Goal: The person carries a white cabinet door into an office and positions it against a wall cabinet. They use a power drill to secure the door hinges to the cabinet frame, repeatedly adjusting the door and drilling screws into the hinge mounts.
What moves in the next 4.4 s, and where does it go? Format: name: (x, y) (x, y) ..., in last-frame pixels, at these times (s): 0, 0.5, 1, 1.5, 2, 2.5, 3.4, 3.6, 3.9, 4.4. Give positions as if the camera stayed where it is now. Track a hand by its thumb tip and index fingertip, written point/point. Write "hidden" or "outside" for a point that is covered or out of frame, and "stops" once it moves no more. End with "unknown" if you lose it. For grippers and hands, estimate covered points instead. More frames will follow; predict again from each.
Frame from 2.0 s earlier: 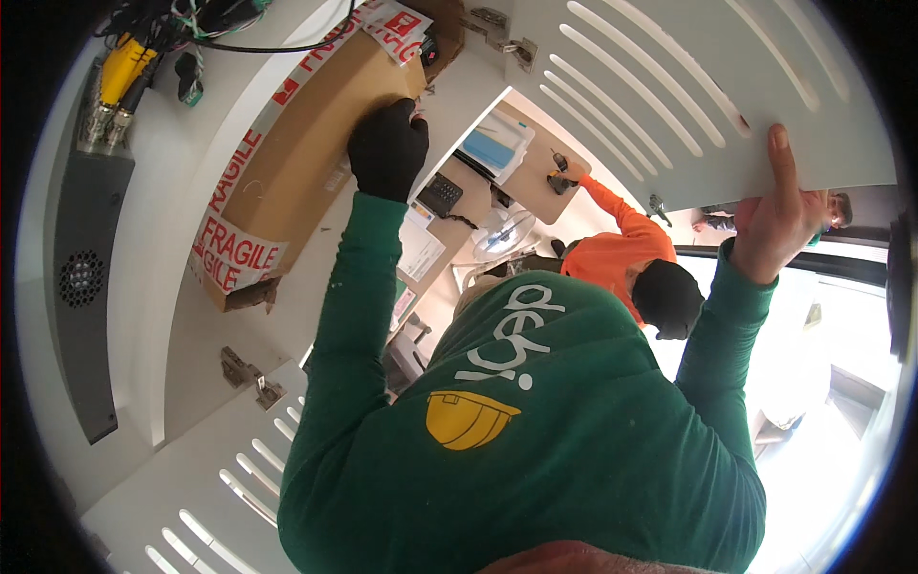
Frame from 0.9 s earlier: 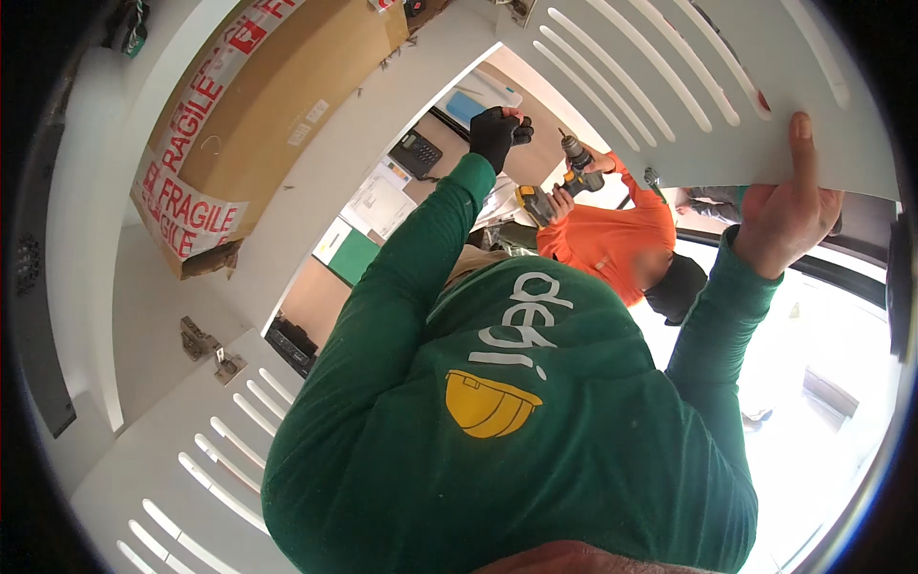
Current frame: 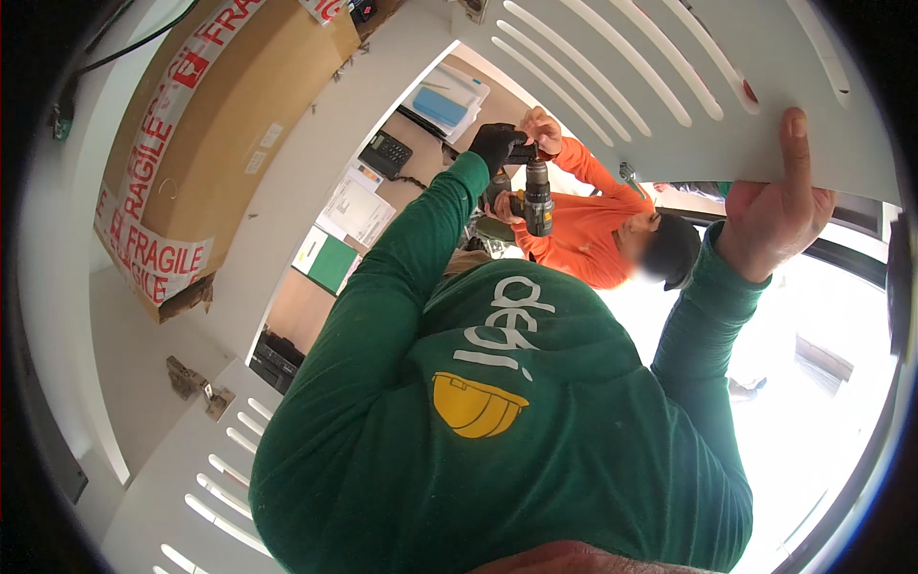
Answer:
white slotted cabinet door: (696, 72) (697, 75) (702, 77) (700, 79) (708, 78) (713, 4) hidden hidden hidden hidden
gray and yellow cordless drill: (531, 201) (531, 201) (531, 201) (531, 201) (538, 211) (503, 217) (363, 372) (256, 496) (154, 478) (233, 29)
small screw: hidden hidden hidden hidden hidden hidden (517, 87) (506, 52) outside hidden
left hand: (524, 135)/(526, 137) (523, 144)/(524, 146) (518, 155)/(520, 156) (520, 166)/(520, 163) (514, 239)/(518, 195) (521, 209)/(518, 196) (498, 221)/(495, 194) (484, 226)/(472, 187) (450, 192)/(443, 140) (495, 120)/(423, 20)
right hand: (798, 126)/(799, 105) (798, 129)/(796, 108) (798, 128)/(796, 110) (795, 121)/(794, 106) (799, 122)/(802, 106) (792, 108)/(802, 99) (783, 108)/(798, 94) (785, 111)/(795, 98) (784, 122)/(797, 107) (786, 139)/(796, 121)

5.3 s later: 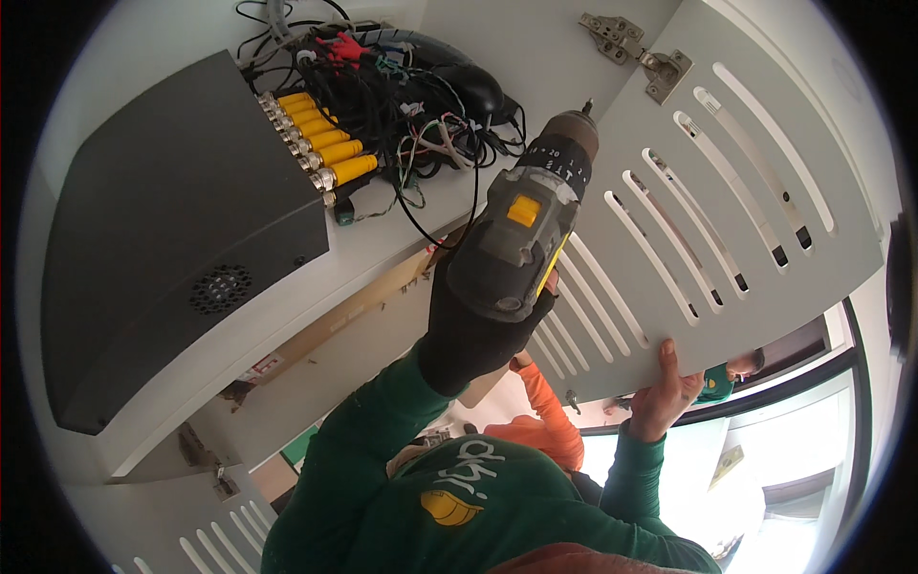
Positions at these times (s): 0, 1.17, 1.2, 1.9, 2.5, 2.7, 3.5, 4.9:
gray and yellow cordless drill: (524, 222) (538, 94) (540, 95) (541, 100) (541, 88) (538, 87) (530, 88) (546, 115)
left hand: (551, 295)/(527, 236) (595, 83)/(580, 61) (594, 78)/(578, 60) (597, 85)/(576, 66) (587, 80)/(591, 53) (579, 80)/(588, 54) (568, 74)/(573, 48) (578, 25)/(584, 33)

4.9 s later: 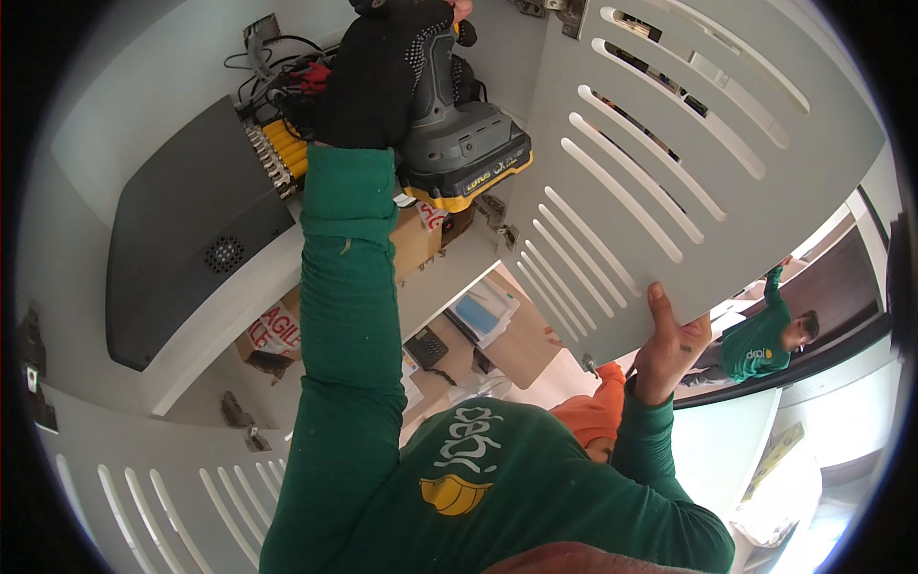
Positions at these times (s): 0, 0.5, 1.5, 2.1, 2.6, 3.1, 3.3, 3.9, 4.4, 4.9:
white slotted cabinet door: (674, 143) (678, 146) (682, 146) (680, 136) (647, 187) (598, 235) stops
gray and yellow cordless drill: (445, 86) (451, 86) (461, 89) (453, 100) (414, 278) (439, 366) (437, 372) (425, 381) (410, 346) (436, 330)
left hand: (438, 6)/(460, 8) (443, 9)/(464, 8) (459, 3)/(475, 4) (436, 7)/outside (439, 323)/(419, 260) (453, 384)/(449, 353) (439, 391)/(438, 363) (432, 403)/(426, 372) (409, 367)/(401, 346) (442, 349)/(433, 330)
right hand: (661, 285)/(672, 277) (663, 287)/(673, 280) (664, 286)/(677, 276) (659, 284)/(672, 273) (660, 318)/(737, 304) (474, 266)/(471, 260) (431, 269)/(422, 262) (419, 284)/(410, 278) (492, 250)/(484, 249) (488, 239)/(478, 240)

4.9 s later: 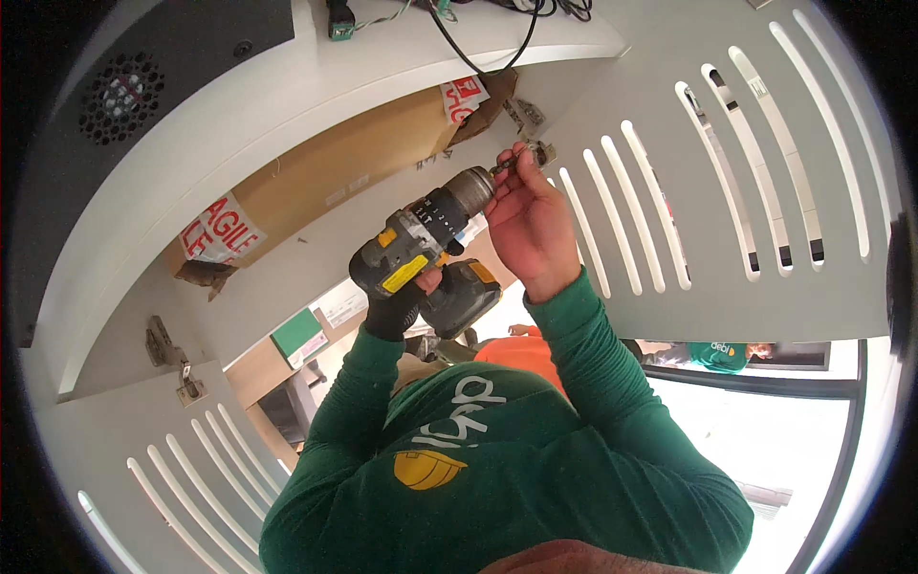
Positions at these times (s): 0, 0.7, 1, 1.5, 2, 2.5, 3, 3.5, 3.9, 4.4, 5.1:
white slotted cabinet door: (710, 187) (710, 187) (710, 187) (710, 187) (701, 204) (706, 206) (702, 228) (676, 179) (722, 140) (738, 65) (732, 182)
gray and yellow cordless drill: (423, 247) (430, 253) (436, 257) (439, 243) (445, 209) (448, 204) (415, 204) hidden hidden hidden (424, 205)
left hand: (428, 272)/(419, 245) (425, 263)/(430, 247) (467, 272)/(429, 216) (451, 263)/(434, 233) (471, 219)/(457, 193) (474, 211)/(459, 185) (404, 208)/(406, 192) (389, 193)/(397, 179) (377, 207)/(386, 190) (396, 202)/(404, 189) (420, 204)/(425, 181)
right hand: (531, 155)/(517, 151) (516, 157)/(504, 154) (514, 164)/(498, 160) (508, 336)/(501, 323) (586, 338)/(606, 310) (611, 314)/(629, 282) (565, 313)/(567, 304) (556, 332)/(598, 287) (560, 337)/(597, 286) (563, 333)/(601, 287) (571, 311)/(572, 300)

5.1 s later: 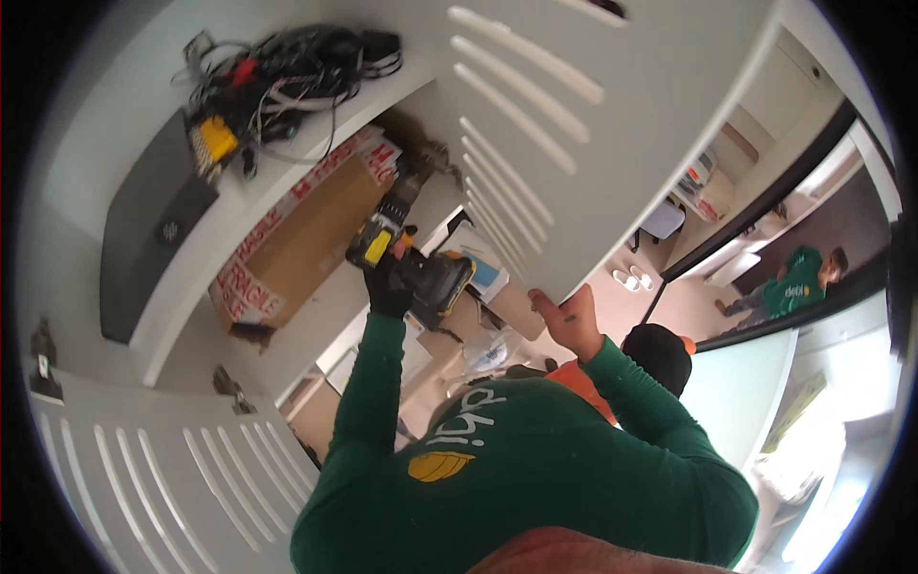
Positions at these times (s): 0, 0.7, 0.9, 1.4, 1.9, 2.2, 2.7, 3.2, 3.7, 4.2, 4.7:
white slotted cabinet door: (602, 100) (599, 139) (593, 131) (615, 131) stops
gray and yellow cordless drill: (402, 251) (414, 237) (409, 243) (386, 282) (387, 281) (388, 278) (387, 288) (361, 300) (267, 327) (250, 326) (255, 321)
small screw: hidden hidden hidden hidden hidden hidden hidden (409, 198) (320, 228) (304, 235) (288, 242)
left hand: (396, 251)/(397, 232) (418, 242)/(412, 222) (412, 245)/(405, 230) (400, 296)/(377, 279) (401, 293)/(387, 280) (399, 284)/(387, 272) (401, 293)/(387, 280) (369, 309)/(355, 284) (269, 324)/(250, 301) (247, 333)/(230, 320) (258, 355)/(230, 362)
right hand: (538, 295)/(536, 285) (575, 283)/(581, 260) (589, 285)/(599, 275) (440, 203)/(433, 189) (454, 195)/(448, 172) (455, 202)/(448, 175) (441, 200)/(436, 168) (436, 303)/(425, 263) (377, 347)/(357, 306) (320, 353)/(307, 322) (391, 332)/(377, 293)

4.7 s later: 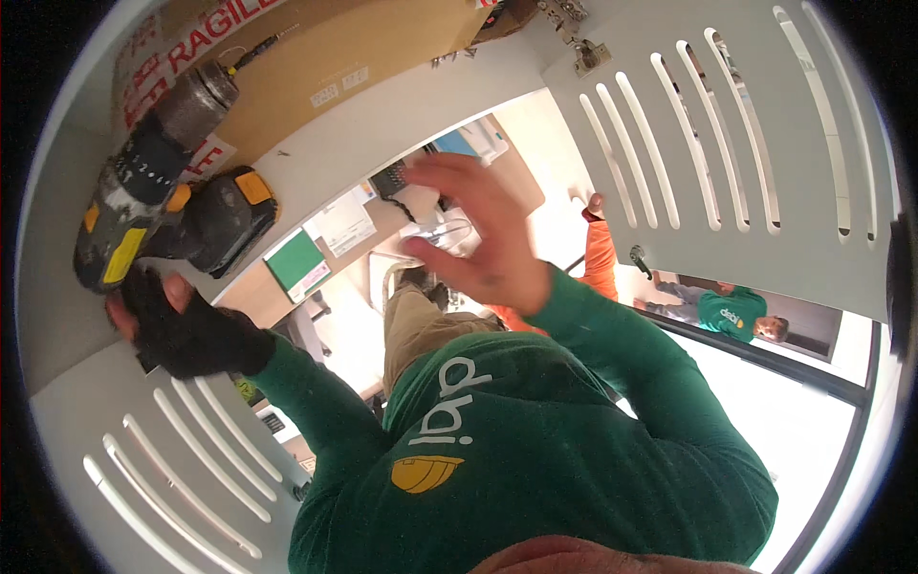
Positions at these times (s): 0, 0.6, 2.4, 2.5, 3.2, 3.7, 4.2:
white slotted cabinet door: (767, 158) (750, 129) (745, 130) (742, 130) (749, 135) stops
left hand: (171, 263)/(127, 278) (551, 6)/outside (549, 24)/(556, 21) (546, 26)/(554, 23) (275, 298)/(241, 269) (162, 244)/(140, 233) (161, 245)/(134, 237)
right hand: (416, 243)/(415, 176) (696, 258)/(722, 222) (674, 242)/(690, 215) (673, 242)/(688, 215) (676, 237)/(695, 214) stops

